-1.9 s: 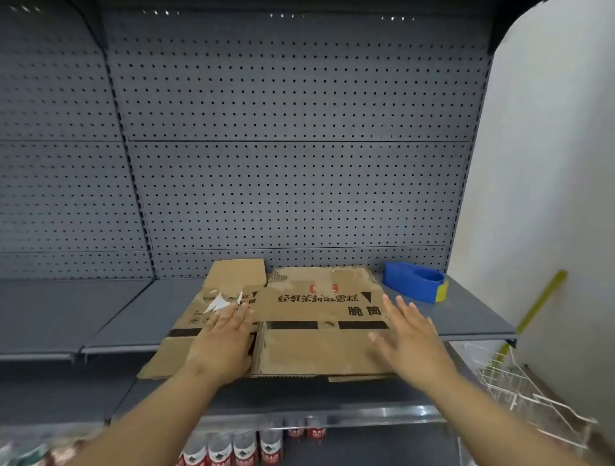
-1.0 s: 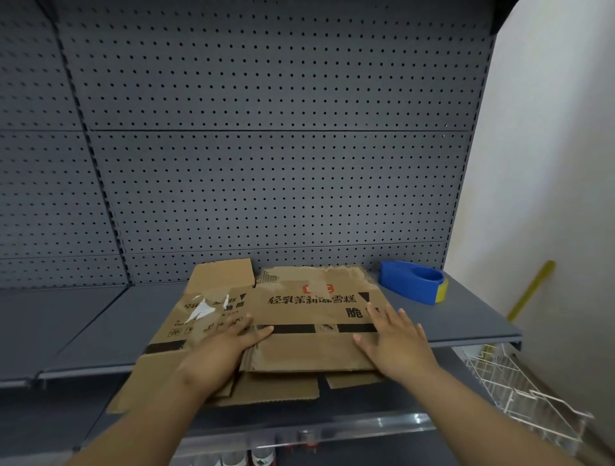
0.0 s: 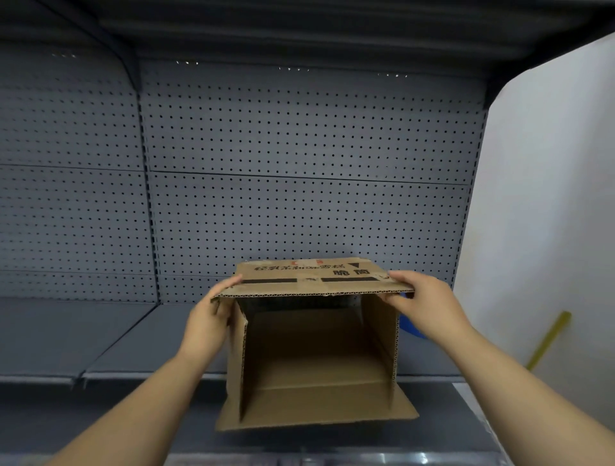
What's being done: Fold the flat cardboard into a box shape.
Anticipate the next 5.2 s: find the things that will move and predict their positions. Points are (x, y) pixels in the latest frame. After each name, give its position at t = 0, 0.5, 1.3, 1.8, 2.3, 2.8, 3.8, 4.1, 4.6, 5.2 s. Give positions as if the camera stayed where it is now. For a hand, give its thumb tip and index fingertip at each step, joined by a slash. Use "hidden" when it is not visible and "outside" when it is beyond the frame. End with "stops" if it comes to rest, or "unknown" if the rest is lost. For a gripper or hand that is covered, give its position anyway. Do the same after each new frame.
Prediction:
brown cardboard box: (315, 336) (317, 338) (313, 327) (313, 327) (313, 323) (313, 319) (312, 320) (311, 322) (312, 313) (309, 313)
left hand: (229, 292)/(246, 276) (234, 284)/(228, 279) (231, 290)/(240, 278) (253, 295)/(241, 263) (263, 328)/(265, 301) (252, 331)/(253, 294) (281, 314)/(290, 278) (280, 316)/(288, 279) (282, 315)/(291, 279) (305, 344)/(296, 282)
right hand: (378, 292)/(383, 267) (395, 269)/(404, 265) (379, 312)/(382, 272) (374, 309)/(402, 277) (392, 337)/(376, 287) (377, 342)/(372, 296) (348, 360)/(355, 298) (340, 432)/(332, 346) (340, 362)/(351, 290) (344, 360)/(349, 289)

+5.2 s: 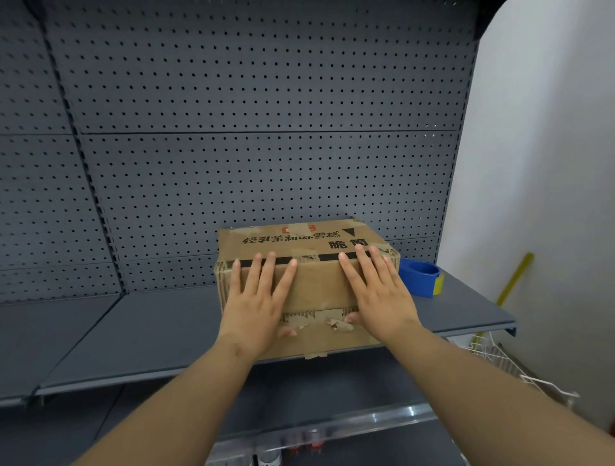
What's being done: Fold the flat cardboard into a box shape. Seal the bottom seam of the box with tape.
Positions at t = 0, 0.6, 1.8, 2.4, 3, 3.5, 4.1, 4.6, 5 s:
brown cardboard box: (306, 286) (307, 283) (318, 285) (317, 286) (322, 285) (326, 286) (338, 286) stops
blue tape dispenser: (418, 278) (418, 278) (425, 267) (429, 268) (432, 180) (369, 225) (377, 310) (380, 323) (391, 321)
left hand: (304, 321)/(288, 253) (338, 335)/(334, 253) (349, 328)/(342, 256) (348, 331)/(342, 259) (340, 328)/(318, 257) (312, 304)/(310, 247) (302, 314)/(290, 255) (259, 303)/(280, 253) (287, 300)/(316, 284)
right hand: (346, 330)/(347, 254) (359, 325)/(358, 254) (405, 274)/(409, 251) (416, 276)/(408, 253) (401, 190)/(402, 157) (343, 240)/(339, 194) (370, 323)/(360, 279) (370, 336)/(353, 294) (381, 330)/(363, 291)

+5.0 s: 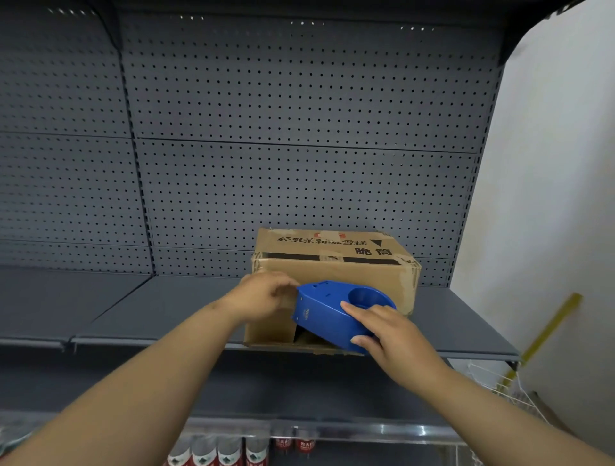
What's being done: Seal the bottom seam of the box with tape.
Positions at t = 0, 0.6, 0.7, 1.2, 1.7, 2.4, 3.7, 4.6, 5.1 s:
blue tape dispenser: (343, 315) (346, 313) (346, 313) (344, 314) (357, 355) (369, 369) (344, 317) (331, 311) (331, 307)
left hand: (274, 292)/(304, 283) (295, 301)/(296, 305) (293, 299)/(292, 304) (286, 293)/(282, 305) (285, 325)/(280, 342) (297, 364)/(308, 361) (292, 310)/(297, 310) (279, 294)/(281, 296) (279, 289)/(280, 292)
right hand: (350, 330)/(339, 292) (351, 327)/(341, 289) (351, 328)/(342, 289) (350, 329)/(340, 289) (369, 382)/(353, 331) (379, 388)/(364, 345) (346, 323)/(339, 286) (334, 315)/(328, 279) (333, 314)/(329, 277)

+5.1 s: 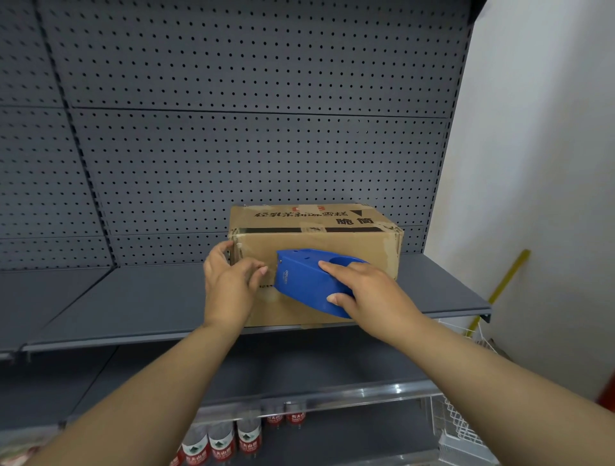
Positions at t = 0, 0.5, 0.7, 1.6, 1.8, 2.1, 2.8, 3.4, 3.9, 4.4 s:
blue tape dispenser: (322, 282) (311, 279) (307, 279) (282, 289) (281, 290) (281, 289) (283, 290) (281, 288) (281, 291) (309, 291)
left hand: (263, 268)/(264, 271) (253, 267)/(257, 270) (249, 271)/(253, 273) (225, 275)/(227, 286) (224, 276)/(225, 287) (223, 276)/(229, 285) (225, 273)/(235, 273) (236, 267)/(239, 256) stops
right hand: (325, 287)/(317, 251) (315, 285)/(303, 249) (310, 286)/(297, 249) (278, 292)/(268, 255) (277, 293)/(267, 256) (276, 293)/(268, 254) (277, 294)/(269, 257) (276, 292)/(268, 255) (278, 298)/(266, 261) (308, 296)/(294, 258)

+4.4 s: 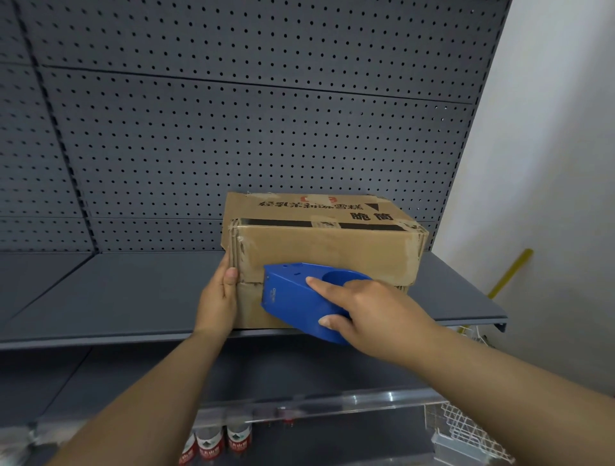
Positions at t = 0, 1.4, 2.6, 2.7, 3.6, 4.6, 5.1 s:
brown cardboard box: (322, 259) (344, 261) (336, 259) (337, 260) (340, 261) (345, 261) (352, 263)
blue tape dispenser: (316, 300) (375, 295) (389, 295) (405, 296) (438, 301) (462, 301) (499, 305)
left hand: (232, 265)/(234, 247) (277, 262)/(263, 225) (313, 268)/(322, 238) (312, 268)/(322, 238) (365, 270)/(376, 237) (372, 271)/(383, 238) (371, 270)/(382, 238)
right hand: (315, 306)/(300, 259) (362, 305)/(344, 263) (396, 349)/(373, 287) (412, 355)/(385, 290) (420, 326)/(401, 275) (467, 351)/(444, 291) (508, 356)/(480, 297)

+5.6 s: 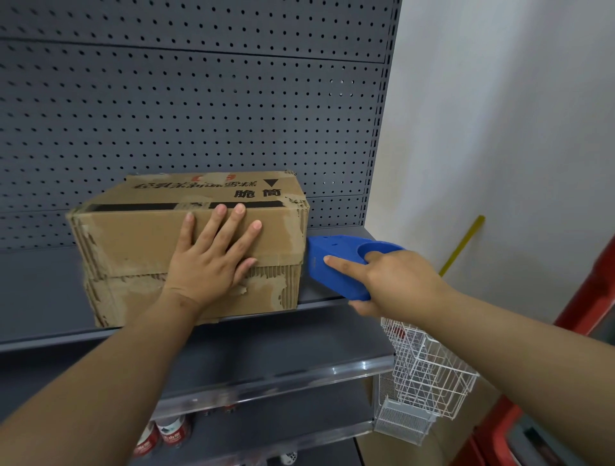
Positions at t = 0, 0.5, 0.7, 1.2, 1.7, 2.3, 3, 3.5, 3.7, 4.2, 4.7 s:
brown cardboard box: (195, 248) (193, 247) (193, 247) (184, 246) (181, 246) stops
blue tape dispenser: (354, 266) (346, 273) (346, 272) (341, 274) (339, 275) (332, 269) (332, 282) (333, 224) (330, 238) (329, 241) (311, 237)
left hand: (255, 254)/(256, 219) (256, 254)/(256, 219) (255, 253)/(255, 218) (250, 255)/(250, 213) (249, 251)/(247, 211) (244, 251)/(244, 210) stops
right hand: (346, 293)/(320, 249) (348, 321)/(329, 270) (347, 324)/(328, 273) (340, 329)/(322, 278) (339, 330)/(321, 279) (339, 325)/(319, 275) (329, 303)/(303, 264) (322, 241)/(325, 202) (318, 249)/(313, 219) (325, 247)/(327, 236) (310, 217)/(314, 208)

